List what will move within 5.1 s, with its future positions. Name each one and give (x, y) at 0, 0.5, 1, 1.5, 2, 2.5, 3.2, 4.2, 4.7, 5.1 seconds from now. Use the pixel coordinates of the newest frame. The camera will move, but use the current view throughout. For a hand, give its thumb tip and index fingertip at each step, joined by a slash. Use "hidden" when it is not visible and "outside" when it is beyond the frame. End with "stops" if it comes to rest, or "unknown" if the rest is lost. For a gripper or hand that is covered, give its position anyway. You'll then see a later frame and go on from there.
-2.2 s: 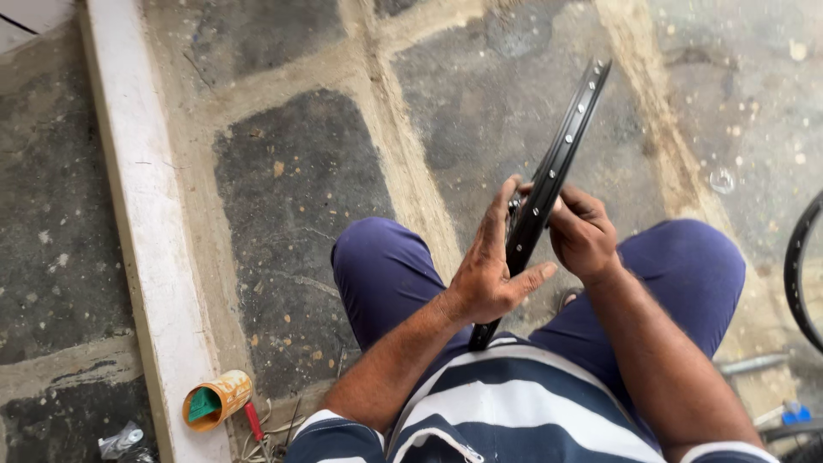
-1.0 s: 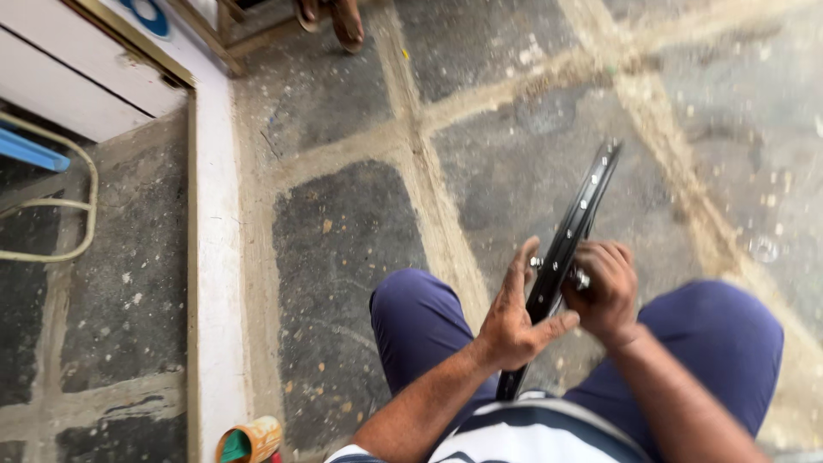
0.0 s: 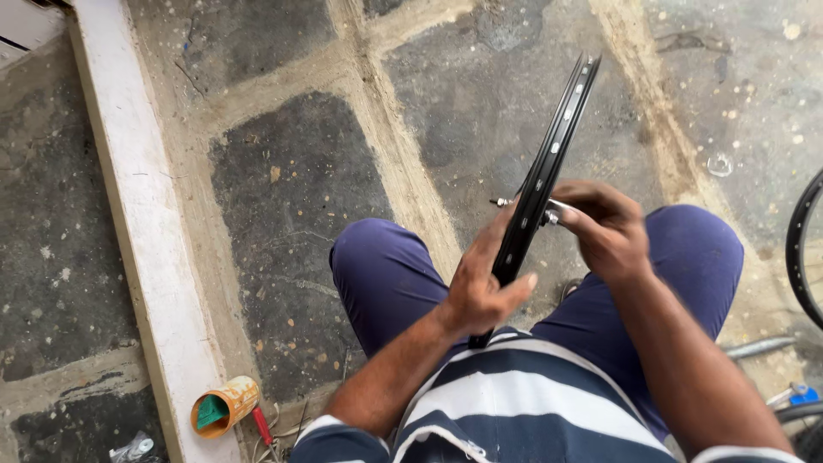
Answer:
black spoked bicycle wheel: (535, 199) (552, 198) (551, 203) (552, 198) (537, 200) (540, 198) (544, 199) (546, 215) (542, 208) (549, 209)
left hand: (527, 284)/(515, 207) (520, 315)/(512, 252) (517, 319)/(512, 258) (515, 320)/(510, 259) (554, 259)/(521, 177) (536, 265)/(509, 176) (526, 201)/(548, 196) (531, 199)/(556, 197) (529, 207)/(552, 206) (531, 219)/(559, 213)
right hand: (570, 215)/(565, 202) (567, 190)/(541, 183) (532, 224)/(550, 205) (571, 195)/(570, 185) (538, 241)/(532, 225) (560, 198)/(546, 192) (553, 211)/(558, 180) (541, 209)/(551, 196) (544, 226)/(543, 196) (546, 234)/(547, 201)

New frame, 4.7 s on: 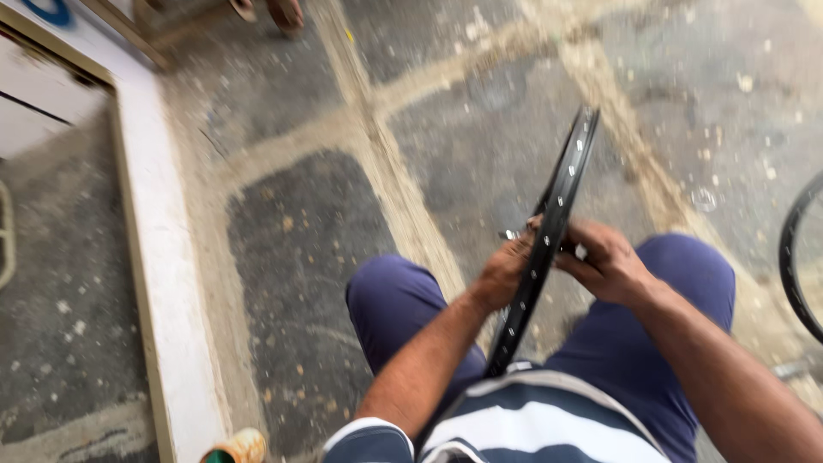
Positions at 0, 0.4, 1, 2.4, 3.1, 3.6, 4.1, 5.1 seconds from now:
black spoked bicycle wheel: (547, 240) (553, 240) (560, 237) (543, 238) (554, 246) (559, 252) stops
left hand: (534, 240)/(556, 239) (537, 251)/(563, 245) (525, 313)/(523, 267) (533, 226)/(545, 211) (542, 233)/(564, 234) (550, 235)/(576, 235) (542, 241)/(570, 237) (544, 251)/(570, 249)
right hand: (550, 256)/(547, 228) (553, 261)/(552, 232) (566, 254)/(564, 241) (552, 230)/(559, 219) (544, 231)/(562, 232) (558, 262)/(551, 223) (564, 259)/(569, 228) (569, 267)/(560, 228)

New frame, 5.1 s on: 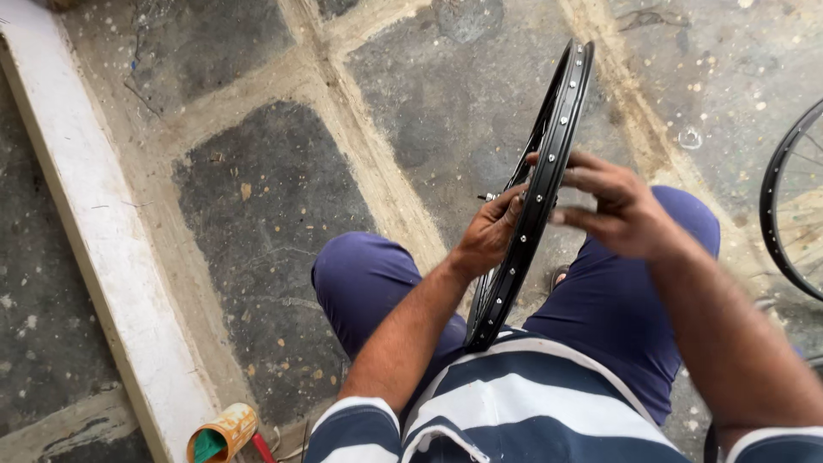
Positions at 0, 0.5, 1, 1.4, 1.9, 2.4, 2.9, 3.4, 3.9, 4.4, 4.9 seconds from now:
black spoked bicycle wheel: (536, 199) (534, 204) (539, 202) (535, 200) (531, 194) (507, 189) (508, 185) (512, 189) (510, 196) (517, 193) (526, 178)
left hand: (519, 204)/(545, 197) (517, 199)/(534, 188) (524, 188)/(552, 198) (485, 167)/(552, 193) (473, 180)/(530, 181) (511, 252)/(495, 166) (527, 239)/(474, 160) (545, 234)/(478, 161) (545, 247)/(472, 170) (548, 247)/(479, 170) (551, 247)/(479, 167)
right hand: (545, 222)/(532, 181) (501, 202)/(533, 186) (547, 222)/(548, 191) (543, 223)/(530, 183) (515, 196)/(544, 194) (536, 171)/(533, 154) (527, 185)/(506, 179) (506, 195)/(518, 186) (510, 211)/(503, 183) (491, 202)/(487, 177) (505, 197)/(521, 179)

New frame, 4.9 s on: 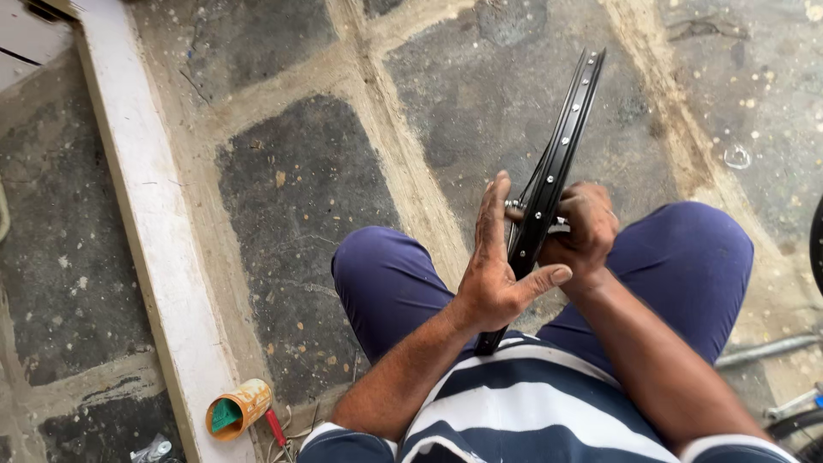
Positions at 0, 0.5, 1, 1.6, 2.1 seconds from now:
left hand: (558, 276)/(496, 186) (556, 273)/(493, 185) (559, 276)/(497, 187) (559, 277)/(497, 188) (550, 288)/(499, 204)
right hand: (520, 217)/(538, 202) (540, 230)/(525, 201) (547, 225)/(533, 203) (547, 227)/(537, 208) (529, 227)/(529, 203)

